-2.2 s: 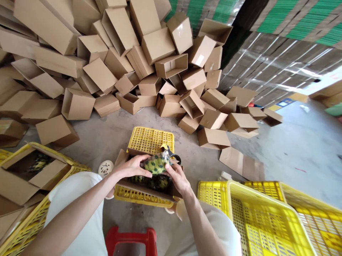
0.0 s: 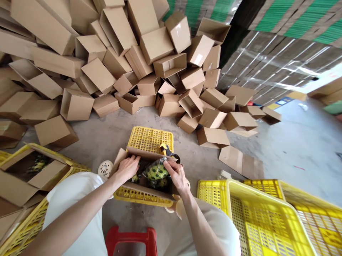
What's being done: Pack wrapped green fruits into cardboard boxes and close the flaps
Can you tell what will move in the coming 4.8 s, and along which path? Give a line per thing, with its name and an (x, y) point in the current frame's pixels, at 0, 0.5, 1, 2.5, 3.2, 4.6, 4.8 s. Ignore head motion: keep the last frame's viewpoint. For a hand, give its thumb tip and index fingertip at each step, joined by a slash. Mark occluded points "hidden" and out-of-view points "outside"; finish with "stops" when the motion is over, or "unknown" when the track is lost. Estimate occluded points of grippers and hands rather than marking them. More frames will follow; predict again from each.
wrapped green fruit: (157, 171) (155, 171) (153, 172) (151, 171) (149, 172) (155, 171) (158, 171)
left hand: (136, 164)/(139, 158) (136, 168)/(144, 164) (136, 168)/(137, 166) (134, 166)/(138, 168) (148, 158)/(148, 155) (148, 160)/(145, 164) (142, 166)/(142, 168)
right hand: (165, 161)/(161, 167) (163, 161)/(160, 168) (162, 162)/(161, 172) (161, 168)/(157, 163) (153, 170)/(150, 166) (161, 163)/(158, 167) (162, 161)/(165, 172)

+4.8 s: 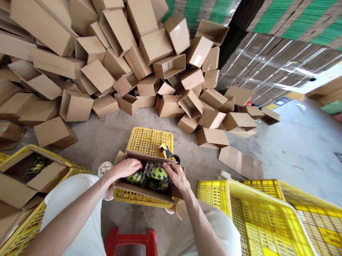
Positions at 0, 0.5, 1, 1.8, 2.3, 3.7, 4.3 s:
wrapped green fruit: (158, 172) (151, 170) hidden hidden hidden hidden hidden
wrapped green fruit: (135, 176) (137, 178) (150, 171) (151, 170) (147, 170) (151, 170) (153, 172)
left hand: (141, 167)/(142, 169) (139, 179)/(141, 171) (148, 162)/(151, 165) (149, 162)/(150, 167) (143, 173)/(148, 162) (143, 178)/(149, 182) (146, 177)/(153, 168)
right hand: (162, 162)/(165, 173) (162, 164)/(158, 163) (160, 166)/(155, 169) (157, 172)/(159, 157) (163, 162)/(157, 160) (159, 173)/(157, 177) (164, 166)/(159, 168)

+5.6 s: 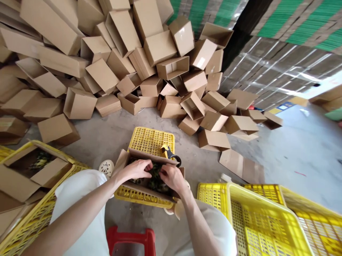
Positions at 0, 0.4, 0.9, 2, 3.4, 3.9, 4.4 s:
cardboard box with flaps: (150, 178) (150, 178) (150, 178) (150, 178) (149, 188) (151, 190) (148, 186)
wrapped green fruit: (155, 173) (155, 171) (154, 163) (146, 172) (144, 184) hidden hidden
left hand: (150, 177)/(153, 170) (159, 173)/(160, 165) (150, 150)/(155, 157) (148, 163)/(146, 160) (119, 173)/(123, 167) (129, 187)/(132, 179) (128, 183)/(127, 171)
right hand: (161, 172)/(161, 174) (164, 161)/(161, 159) (158, 172)/(155, 160) (166, 165)/(163, 163) (187, 195)/(182, 189) (183, 200)/(176, 192) (169, 197)/(172, 189)

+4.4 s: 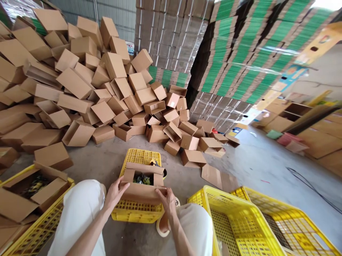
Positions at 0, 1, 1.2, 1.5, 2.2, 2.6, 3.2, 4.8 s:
right hand: (158, 189)/(160, 187) (162, 179)/(160, 182) (160, 180)/(158, 183) (159, 183)/(160, 179) (155, 182)/(158, 178) (157, 182)/(161, 178) (159, 179)/(162, 179) (153, 194)/(159, 181)

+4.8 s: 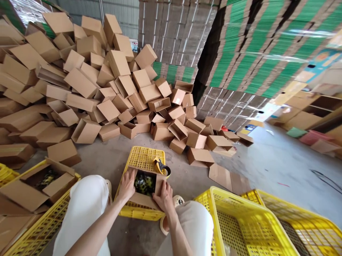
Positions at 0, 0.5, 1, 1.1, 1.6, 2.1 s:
left hand: (135, 188)/(135, 170) (120, 176)/(121, 171) (121, 178)/(120, 171) (121, 178)/(121, 171) (120, 178)/(118, 171) (123, 174)/(125, 172)
right hand: (155, 194)/(162, 180) (173, 188)/(178, 178) (163, 192)/(170, 181) (163, 188)/(172, 178) (164, 187)/(165, 169) (162, 187)/(160, 183)

